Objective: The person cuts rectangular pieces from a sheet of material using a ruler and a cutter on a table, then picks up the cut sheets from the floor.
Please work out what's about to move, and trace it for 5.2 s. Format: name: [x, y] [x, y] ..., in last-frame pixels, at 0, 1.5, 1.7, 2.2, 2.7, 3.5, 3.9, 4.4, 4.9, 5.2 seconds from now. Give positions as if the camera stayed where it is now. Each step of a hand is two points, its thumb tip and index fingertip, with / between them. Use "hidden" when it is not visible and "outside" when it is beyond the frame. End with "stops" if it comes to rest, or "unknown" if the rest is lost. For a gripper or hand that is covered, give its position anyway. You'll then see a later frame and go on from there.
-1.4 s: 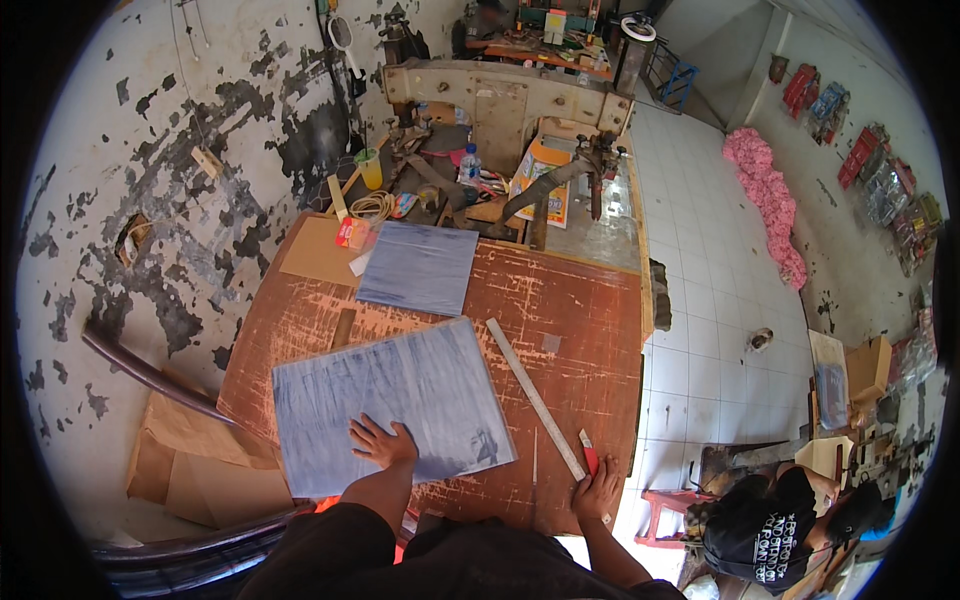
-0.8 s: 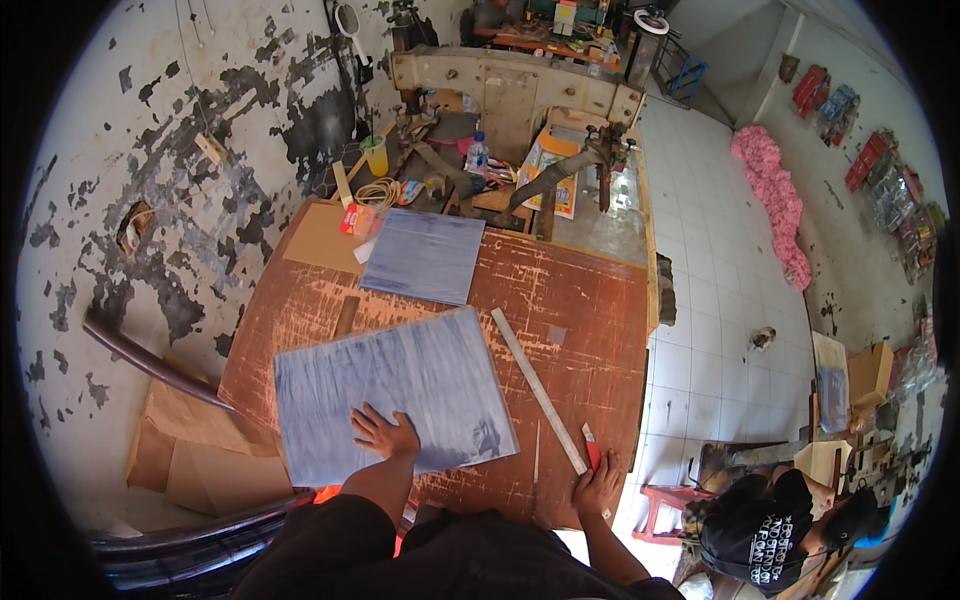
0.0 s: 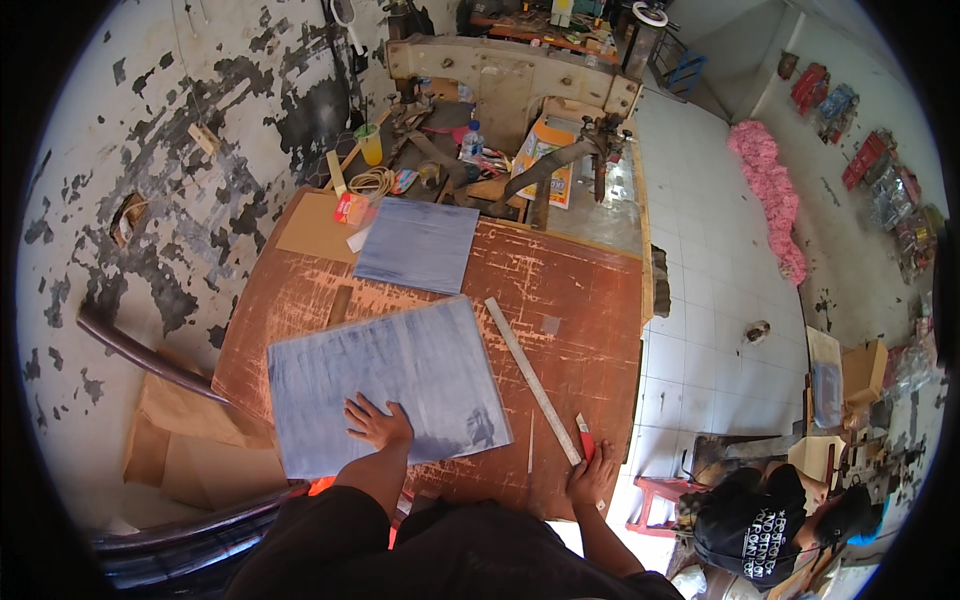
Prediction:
red utility cutter: [585, 438] [585, 438] [585, 438] [585, 438] [585, 438] [585, 438] [585, 438] [588, 425] [581, 405] [591, 401]
right hand: [584, 464]/[599, 445] [583, 464]/[598, 445] [583, 464]/[598, 445] [583, 463]/[598, 445] [583, 462]/[599, 443] [582, 457]/[598, 440] [582, 456]/[598, 442] [587, 433]/[593, 428] [582, 414]/[586, 413] [593, 409]/[594, 412]

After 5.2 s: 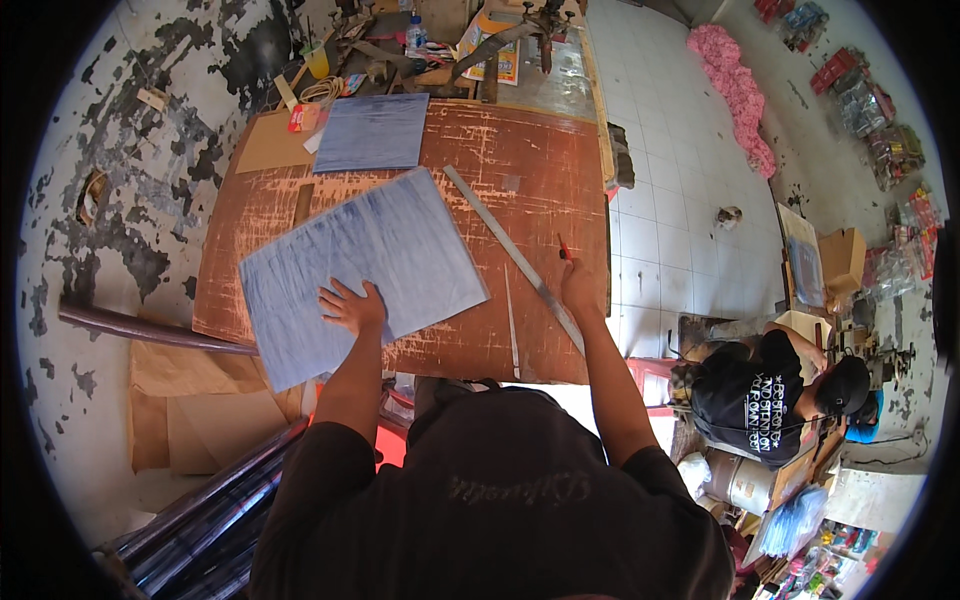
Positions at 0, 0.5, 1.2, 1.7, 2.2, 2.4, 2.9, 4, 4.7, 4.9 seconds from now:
large stack of bluish plastic sheets: [360, 271] [360, 271] [358, 279] [362, 280] [358, 250] [359, 248] stops
red utility cutter: [566, 253] [567, 262] [566, 268] [548, 282] [484, 285] [485, 286] [489, 289] [488, 279] stops
wide brown ruler: [303, 204] [303, 204] [303, 204] [303, 204] [303, 204] [303, 204] [303, 204] [296, 335] [287, 331] [281, 329]
left hand: [364, 282]/[329, 280] [366, 283]/[330, 281] [287, 368]/[261, 369] [263, 352]/[262, 362] [255, 299]/[247, 288] [266, 310]/[258, 307] [310, 340]/[290, 336] [307, 336]/[286, 337] [283, 321]/[287, 335] [277, 319]/[278, 335]
right hand: [569, 262]/[571, 268] [560, 278]/[569, 280] [563, 279]/[569, 281] [540, 289]/[548, 291] [480, 294]/[495, 295] [480, 295]/[495, 293] [480, 299]/[497, 300] [473, 299]/[492, 295] stops

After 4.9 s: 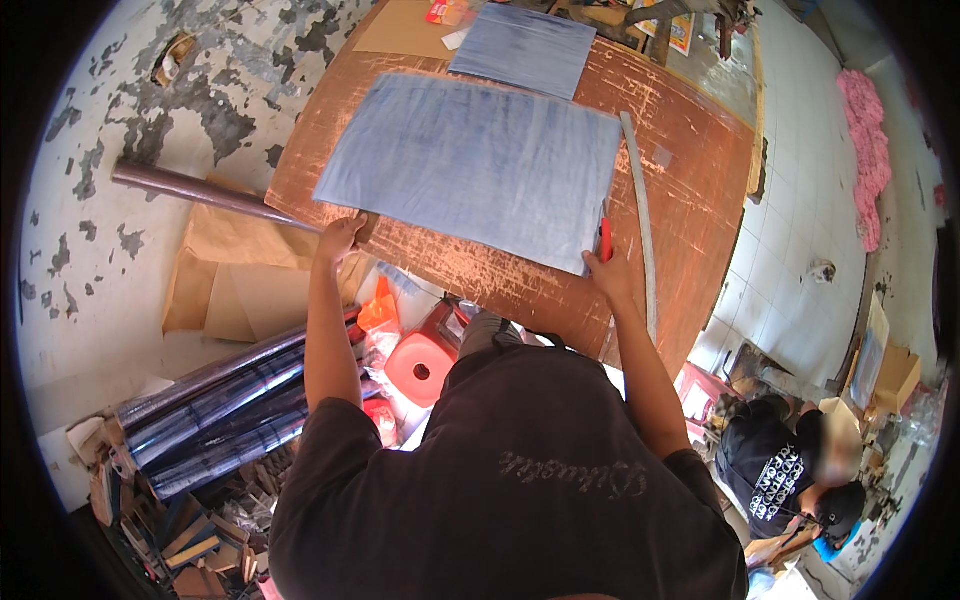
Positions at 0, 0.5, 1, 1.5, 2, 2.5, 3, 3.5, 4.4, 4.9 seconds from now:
red utility cutter: [606, 237] [629, 233] [613, 239] [596, 248] [583, 224] [595, 270] [577, 300] [582, 311] stops
wide brown ruler: [366, 226] [379, 263] [342, 340] [332, 259] [554, 187] [578, 214] stops
left hand: [364, 215]/[361, 232] [370, 284]/[369, 301] [305, 419]/[308, 421] [290, 374]/[293, 374] [522, 266]/[517, 268] [543, 230]/[554, 199] [572, 208]/[596, 162] unknown
right hand: [584, 253]/[601, 254] [590, 240]/[616, 246] [583, 259]/[599, 264] [584, 265]/[603, 268] [554, 239]/[561, 238] [566, 277]/[580, 273] [555, 304]/[570, 313] stops

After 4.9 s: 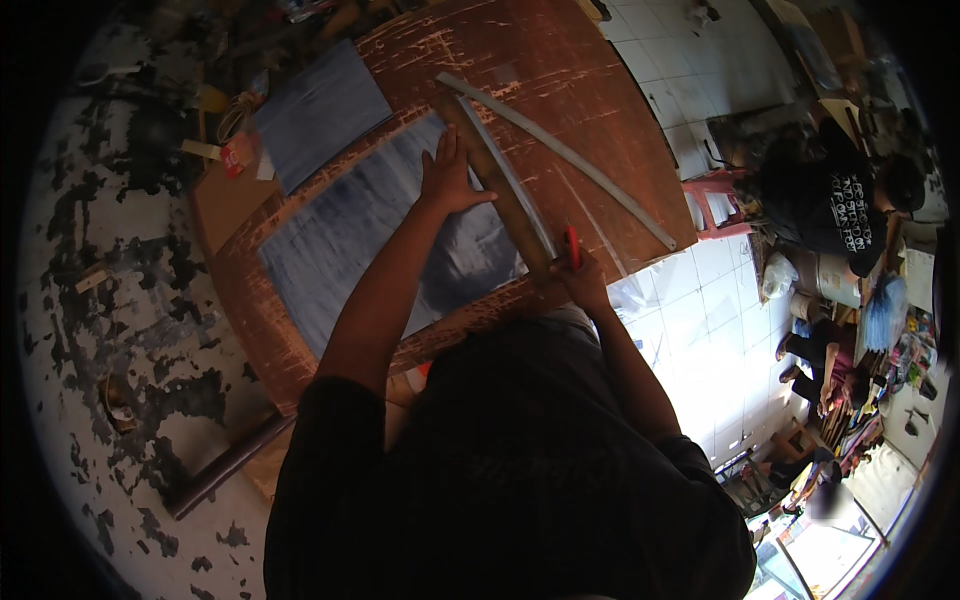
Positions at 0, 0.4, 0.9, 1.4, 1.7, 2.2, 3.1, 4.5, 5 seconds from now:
red utility cutter: [573, 246] [574, 245] [573, 243] [585, 231] [520, 165] [474, 109] [479, 129] [563, 278] [585, 258]
right hand: [553, 269]/[563, 259] [554, 269]/[563, 257] [554, 267]/[564, 257] [572, 244]/[577, 233] [522, 176]/[521, 166] [470, 121]/[487, 113] [477, 145]/[491, 140] [562, 293]/[570, 289] [586, 270]/[592, 266]

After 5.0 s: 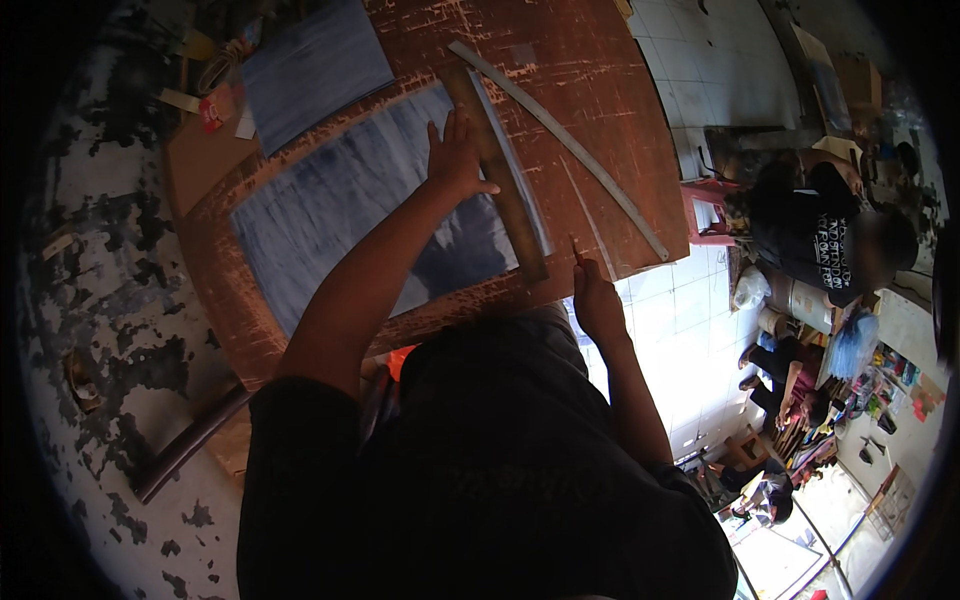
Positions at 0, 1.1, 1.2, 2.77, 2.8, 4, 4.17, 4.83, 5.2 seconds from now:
red utility cutter: [578, 258] [472, 83] [475, 85] [482, 81] [482, 80] [557, 281] [540, 200] [482, 90] [532, 215]
right hand: [578, 270]/[583, 267] [464, 104]/[477, 98] [467, 104]/[481, 101] [478, 94]/[491, 98] [475, 91]/[489, 94] [559, 288]/[567, 302] [545, 200]/[551, 218] [477, 106]/[489, 107] [532, 216]/[540, 230]

